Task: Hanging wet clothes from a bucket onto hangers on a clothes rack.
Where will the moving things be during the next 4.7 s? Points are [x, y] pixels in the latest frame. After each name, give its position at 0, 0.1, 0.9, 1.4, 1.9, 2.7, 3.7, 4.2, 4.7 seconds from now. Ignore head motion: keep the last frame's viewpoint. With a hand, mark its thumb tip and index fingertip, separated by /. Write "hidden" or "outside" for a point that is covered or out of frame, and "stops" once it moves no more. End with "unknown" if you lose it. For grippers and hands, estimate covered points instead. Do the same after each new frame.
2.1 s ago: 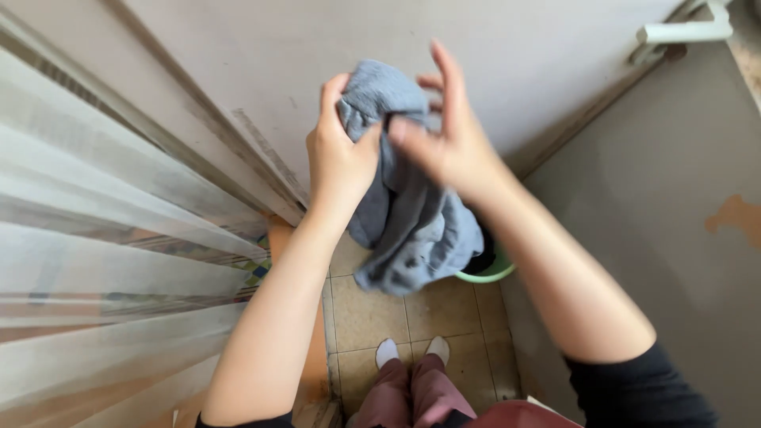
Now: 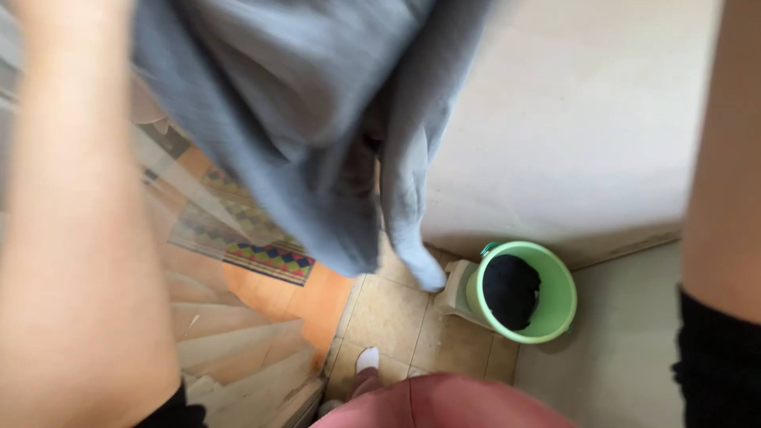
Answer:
grey sweatpants: hidden [374, 108] [489, 139] [482, 145] [408, 24] [482, 21] [435, 34] [368, 54] [391, 76]

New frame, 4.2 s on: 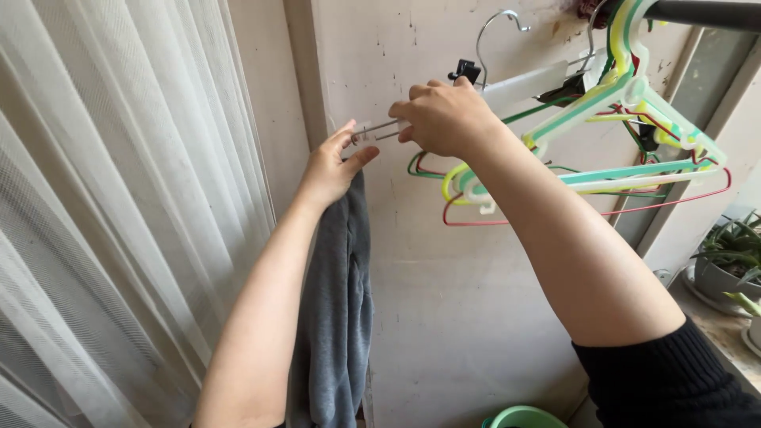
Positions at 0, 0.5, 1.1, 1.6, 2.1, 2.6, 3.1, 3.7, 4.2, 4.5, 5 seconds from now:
grey sweatpants: [338, 303] [355, 311] [370, 319] [340, 320] [336, 314] [341, 335] [324, 423] [302, 405] [331, 397] [332, 401] [339, 406]
translucent white clip hanger: [493, 95] [510, 99] [512, 115] [501, 112] [446, 90] [375, 110] [352, 155] [362, 269] [378, 313] [392, 337] [387, 358]
bunch of colourful hangers: [589, 149] [589, 149] [589, 149] [589, 149] [625, 162] [549, 146] [421, 201] stops
left hand: [377, 150]/[361, 128] [387, 153]/[376, 142] [375, 166]/[375, 155] [367, 166]/[359, 158] [348, 149]/[349, 146] [309, 195]/[305, 187] [358, 282]/[326, 251] [275, 245]/[257, 236] [355, 256]/[338, 246] [350, 306]/[313, 277] [332, 313]/[330, 291]
right hand: [402, 138]/[395, 114] [435, 137]/[428, 118] [432, 155]/[425, 127] [431, 149]/[414, 124] [522, 140]/[544, 125] [444, 147]/[452, 126] [350, 150]/[363, 113] [372, 267]/[371, 265] [350, 238]/[342, 236] [383, 233]/[378, 246] [356, 272]/[372, 282]

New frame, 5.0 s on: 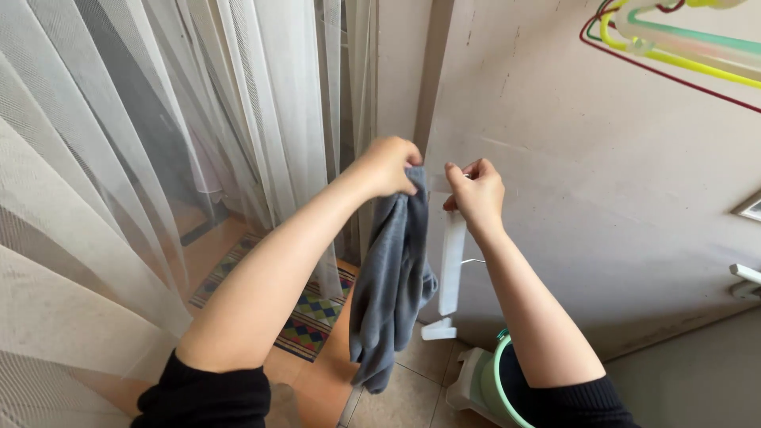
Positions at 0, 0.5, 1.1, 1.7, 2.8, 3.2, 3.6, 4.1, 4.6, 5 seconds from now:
grey sweatpants: [390, 276] [380, 274] [399, 269] [393, 266] [346, 197] [334, 234] [352, 217] [386, 243] [421, 258] [418, 255]
translucent white clip hanger: [452, 256] [457, 248] [458, 240] [436, 177] [438, 75] [362, 89] [341, 110] [359, 164] [382, 315] [358, 329]
left hand: [411, 194]/[416, 172] [396, 183]/[404, 174] [422, 185]/[426, 171] [393, 119]/[388, 109] outside [198, 38]/[193, 25] [200, 116]/[201, 108] [295, 181]/[296, 173] [394, 234]/[408, 246] [350, 312]/[366, 345]
right hand: [451, 161]/[463, 178] [470, 142]/[460, 175] [450, 143]/[452, 171] [433, 156]/[439, 152] [401, 247]/[390, 216] [435, 221]/[433, 207] [443, 164]/[448, 161] [420, 142]/[435, 143] [424, 163]/[440, 161] [434, 155]/[452, 150]

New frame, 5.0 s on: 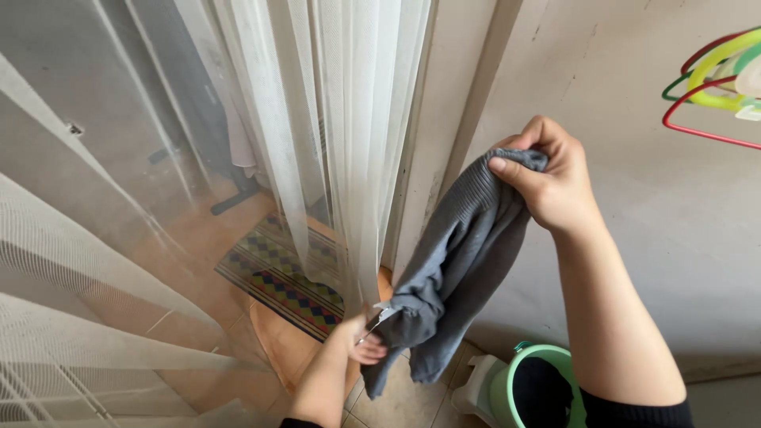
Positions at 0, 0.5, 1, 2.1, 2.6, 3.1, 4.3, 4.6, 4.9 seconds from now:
grey sweatpants: [464, 262] [458, 260] [456, 290] [436, 282] [436, 281] [436, 292] [431, 299] [438, 312] [424, 277]
translucent white clip hanger: [378, 319] [370, 319] [392, 247] [402, 242] [410, 227] [419, 210] [405, 217] [436, 194] [490, 176]
left hand: [372, 301]/[384, 336] [376, 287]/[370, 297] [400, 245]/[391, 216] [416, 149]/[422, 181] [406, 149]/[414, 178] [405, 131]/[421, 171] [513, 211]/[501, 199] [530, 246]/[501, 227] [463, 214]/[454, 194]
right hand: [495, 158]/[517, 155] [496, 171]/[505, 165] [459, 201]/[462, 193] [449, 199]/[465, 183] [451, 198]/[468, 183] [456, 213]/[469, 186] [463, 203]/[459, 193] [534, 190]/[511, 188] [468, 165]/[454, 177]

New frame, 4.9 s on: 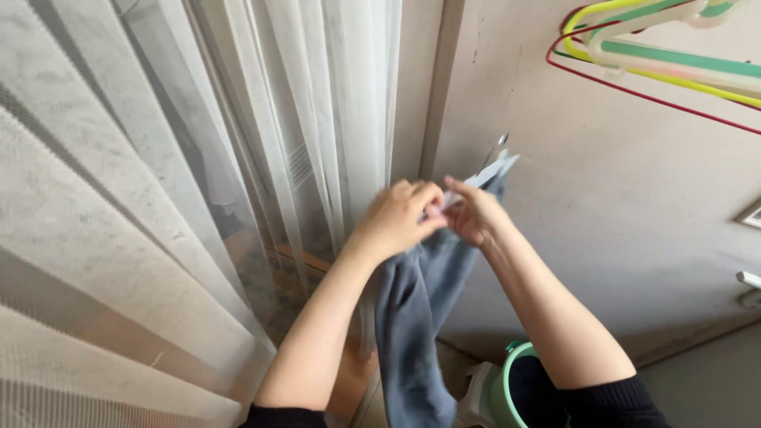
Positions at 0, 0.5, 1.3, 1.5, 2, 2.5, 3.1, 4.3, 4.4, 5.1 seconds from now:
grey sweatpants: [419, 291] [418, 251] [467, 279] [487, 273] [515, 245] [566, 195] [713, 221] stops
translucent white clip hanger: [467, 188] [448, 157] [493, 175] [513, 170] [556, 141] [705, 1] outside hidden hidden hidden
bunch of colourful hangers: [660, 53] [660, 53] [660, 53] outside hidden hidden outside hidden hidden hidden
left hand: [448, 226]/[436, 208] [420, 186]/[404, 169] [457, 191]/[440, 166] [477, 185]/[461, 158] [516, 153]/[504, 123] [638, 28]/outside outside [596, 190]/[595, 190] [586, 254]/[586, 252] [525, 363]/[522, 361]
right hand: [445, 179]/[435, 192] [443, 176]/[438, 166] [697, 137]/[689, 129] outside outside outside outside [705, 277]/[685, 269] [668, 308]/[653, 299] [542, 389]/[541, 385]

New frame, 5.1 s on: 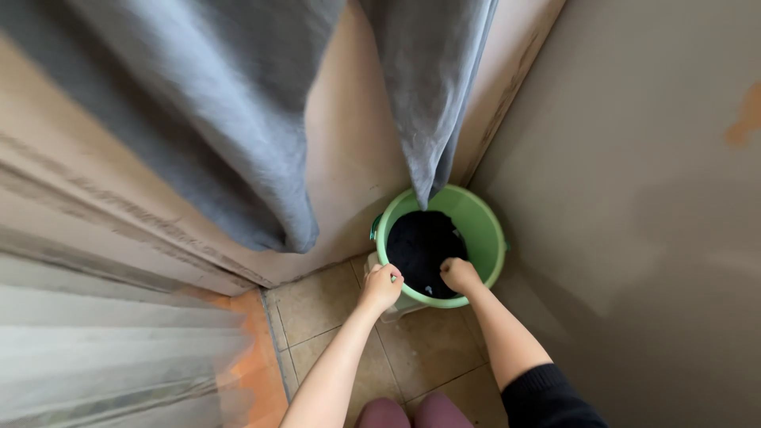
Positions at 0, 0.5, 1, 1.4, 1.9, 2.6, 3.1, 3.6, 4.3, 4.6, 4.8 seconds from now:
black garment: [424, 250] [441, 241] [445, 251] [511, 275] outside hidden outside outside outside outside outside
left hand: [401, 277]/[399, 276] [419, 268]/[410, 262] [418, 273]/[404, 241] [479, 272]/[458, 192] outside unknown
right hand: [443, 274]/[441, 268] [437, 259]/[440, 247] [471, 236]/[475, 230] [592, 185]/[576, 151] [402, 227]/outside unknown

